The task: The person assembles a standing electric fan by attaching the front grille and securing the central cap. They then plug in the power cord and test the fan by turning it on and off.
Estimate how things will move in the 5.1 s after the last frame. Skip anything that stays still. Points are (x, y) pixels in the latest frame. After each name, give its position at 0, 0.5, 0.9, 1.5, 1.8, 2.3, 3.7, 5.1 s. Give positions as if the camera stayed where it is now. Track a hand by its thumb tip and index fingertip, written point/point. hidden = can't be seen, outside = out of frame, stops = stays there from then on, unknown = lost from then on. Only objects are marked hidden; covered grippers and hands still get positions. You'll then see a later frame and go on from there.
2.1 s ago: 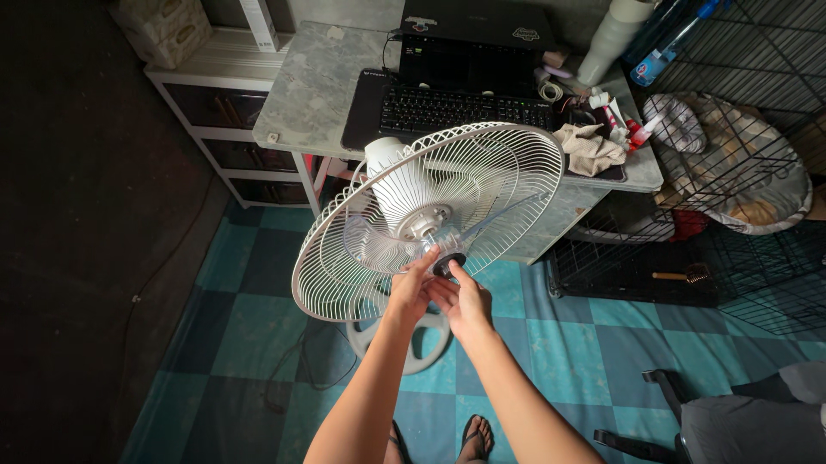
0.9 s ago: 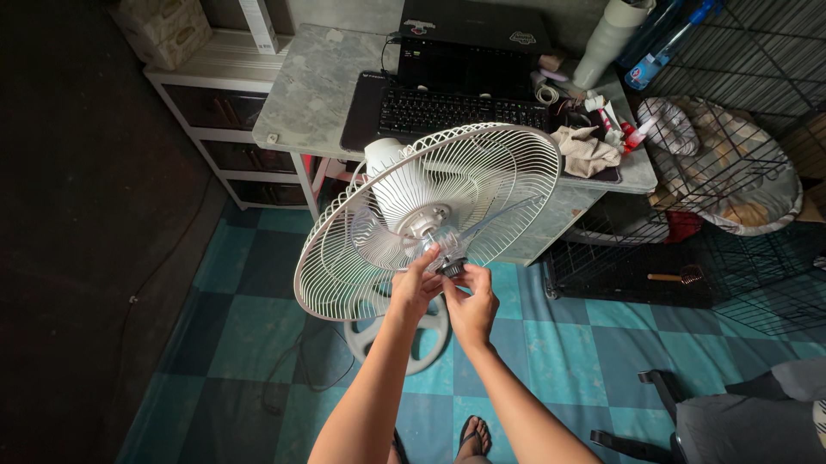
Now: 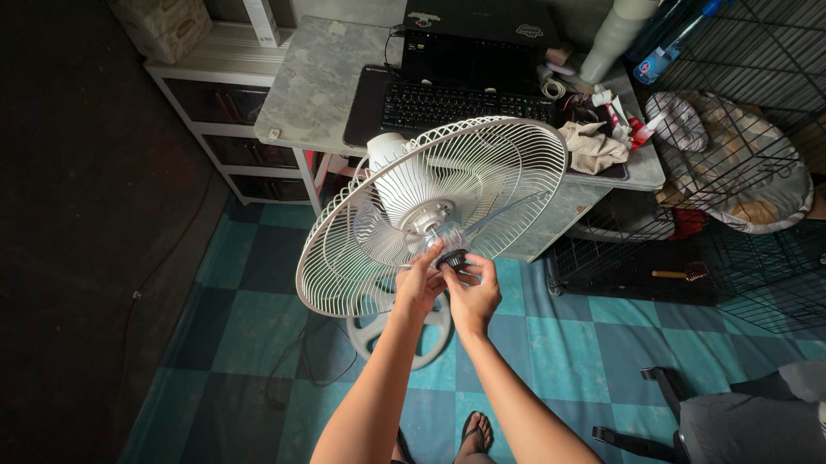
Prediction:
left hand: (436, 244)/(429, 253) (444, 257)/(434, 264) (445, 255)/(447, 259) (436, 250)/(444, 260) (436, 245)/(442, 255) (434, 246)/(441, 253) (432, 243)/(444, 259) (436, 243)/(441, 261)
right hand: (445, 268)/(466, 259) (446, 272)/(458, 257) (445, 267)/(459, 255) (461, 257)/(459, 262) (450, 262)/(463, 258) (444, 265)/(464, 253) (459, 255)/(448, 261) (446, 266)/(468, 255)

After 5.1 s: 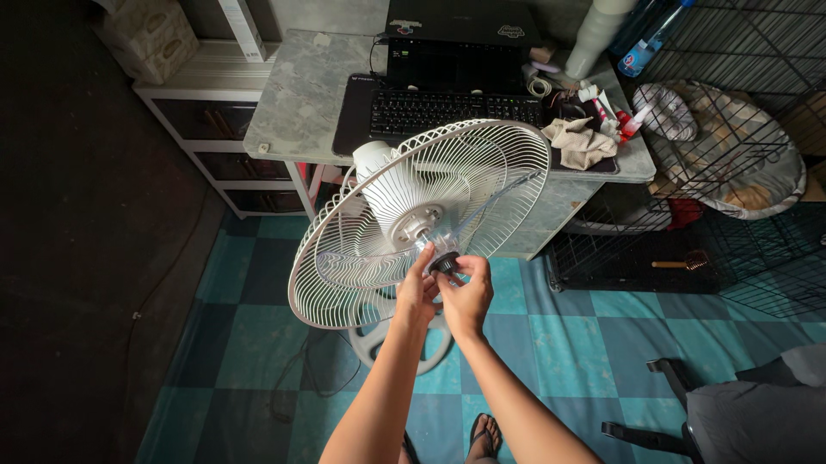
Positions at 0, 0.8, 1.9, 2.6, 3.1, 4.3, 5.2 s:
right hand: (439, 270)/(460, 258) (449, 261)/(445, 266) (436, 276)/(450, 264) (452, 259)/(442, 271) (440, 258)/(438, 259) (450, 259)/(441, 265) (436, 263)/(451, 262)

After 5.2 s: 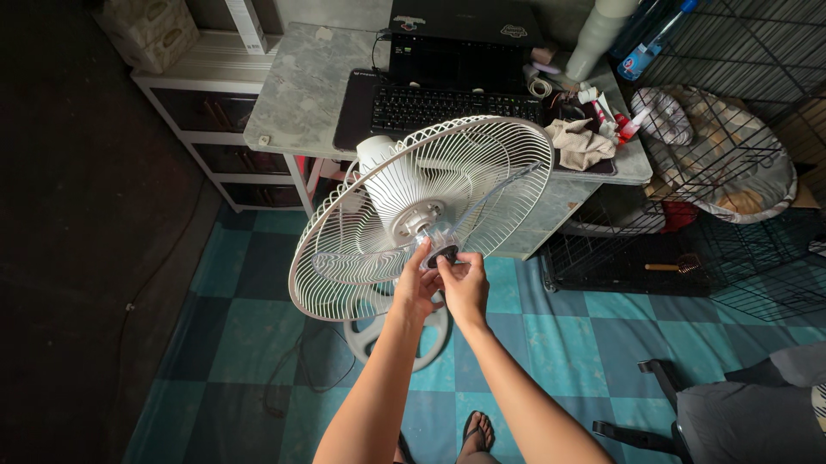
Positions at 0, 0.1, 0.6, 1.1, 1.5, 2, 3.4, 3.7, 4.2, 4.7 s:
right hand: (441, 259)/(454, 259) (437, 262)/(455, 256) (457, 251)/(434, 272) (444, 255)/(438, 266) (435, 265)/(446, 272) (453, 254)/(435, 278) (440, 264)/(445, 281) (439, 262)/(448, 281) (440, 266)/(449, 275) (448, 252)/(437, 276)

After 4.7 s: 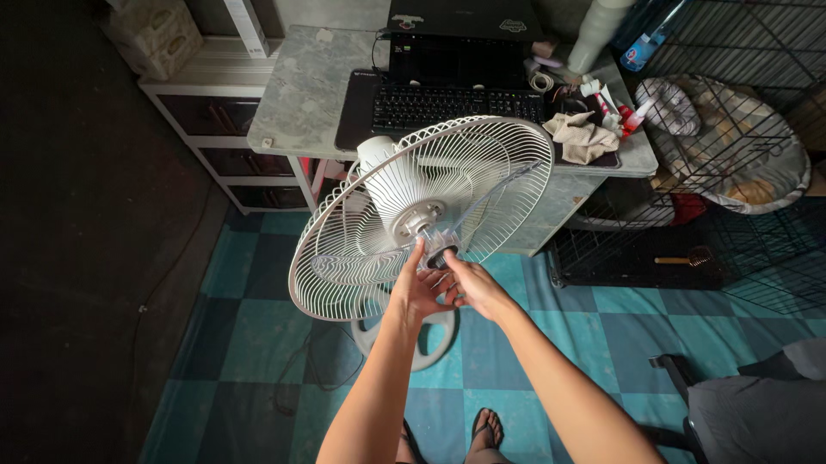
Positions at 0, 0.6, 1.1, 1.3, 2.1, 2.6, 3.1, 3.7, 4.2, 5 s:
black fan blade cap: (441, 258) (444, 261) (370, 295) stops
white front fan grille with pink center: hidden hidden hidden hidden hidden hidden hidden outside outside (321, 350)
left hand: (416, 241)/(440, 272) (422, 244)/(445, 273) (352, 260)/(346, 252) (247, 280)/(251, 277) outside outside outside outside outside (97, 436)/(142, 413)
right hand: (448, 254)/(438, 278) (446, 259)/(440, 281) (432, 248)/(438, 241) (399, 241)/(400, 240) outside outside outside outside (264, 402)/(291, 419) (504, 234)/(487, 260)

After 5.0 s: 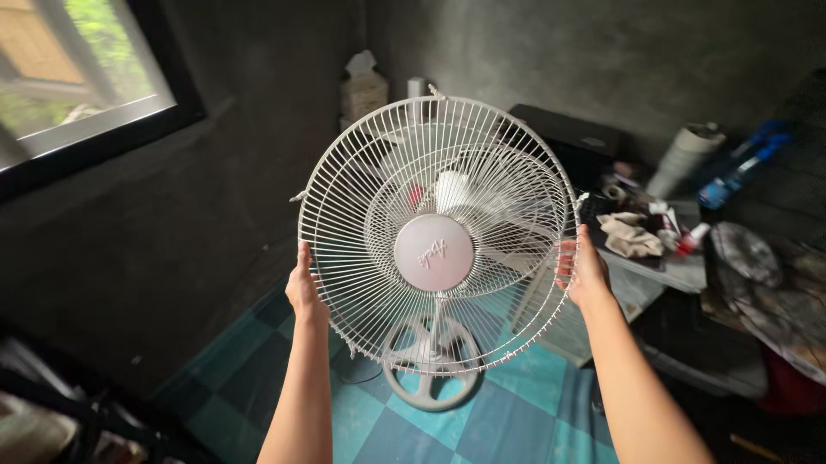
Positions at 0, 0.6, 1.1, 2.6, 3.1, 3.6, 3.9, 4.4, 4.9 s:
white front fan grille with pink center: (436, 242) (376, 246) (356, 317) (455, 272) (458, 252) (464, 256) (455, 250) (453, 255) (453, 241)
left hand: (303, 246)/(316, 257) (309, 242)/(291, 268) (321, 216)/(304, 229) (341, 217)/(338, 233) (339, 212)/(329, 229) (347, 225)/(337, 236) (339, 227)/(330, 235) (343, 227)/(334, 237) (334, 231)/(334, 236)
right hand: (586, 230)/(567, 250) (489, 168)/(494, 204) (330, 222)/(365, 237) (587, 225)/(590, 227) (565, 196)/(564, 205) (569, 204)/(571, 213) (565, 206)/(563, 217) (561, 203)/(562, 217) (572, 220)/(585, 218)

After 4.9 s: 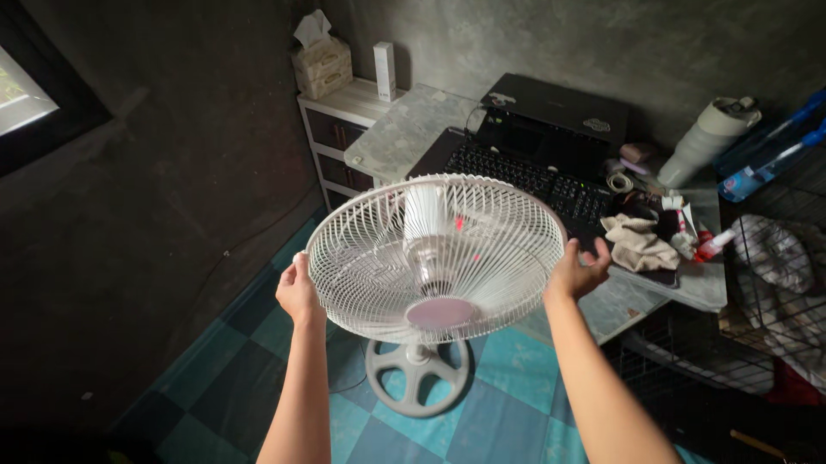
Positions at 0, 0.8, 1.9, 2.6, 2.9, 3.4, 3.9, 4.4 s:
white front fan grille with pink center: (439, 273) (437, 268) (424, 274) (455, 265) (462, 271) (459, 266) (455, 262) (433, 264)
left hand: (300, 255)/(301, 258) (303, 264)/(303, 258) (515, 259)/(507, 210) (461, 192)/(420, 159) (461, 196)/(428, 179) (450, 195)/(421, 183) (548, 233)/(514, 178) (522, 246)/(555, 204)
right hand: (576, 242)/(591, 239) (568, 233)/(559, 232) (553, 254)/(551, 242) (561, 235)/(557, 236) (566, 236)/(568, 237) (567, 230)/(568, 225) (563, 234)/(570, 227) (513, 284)/(557, 233)

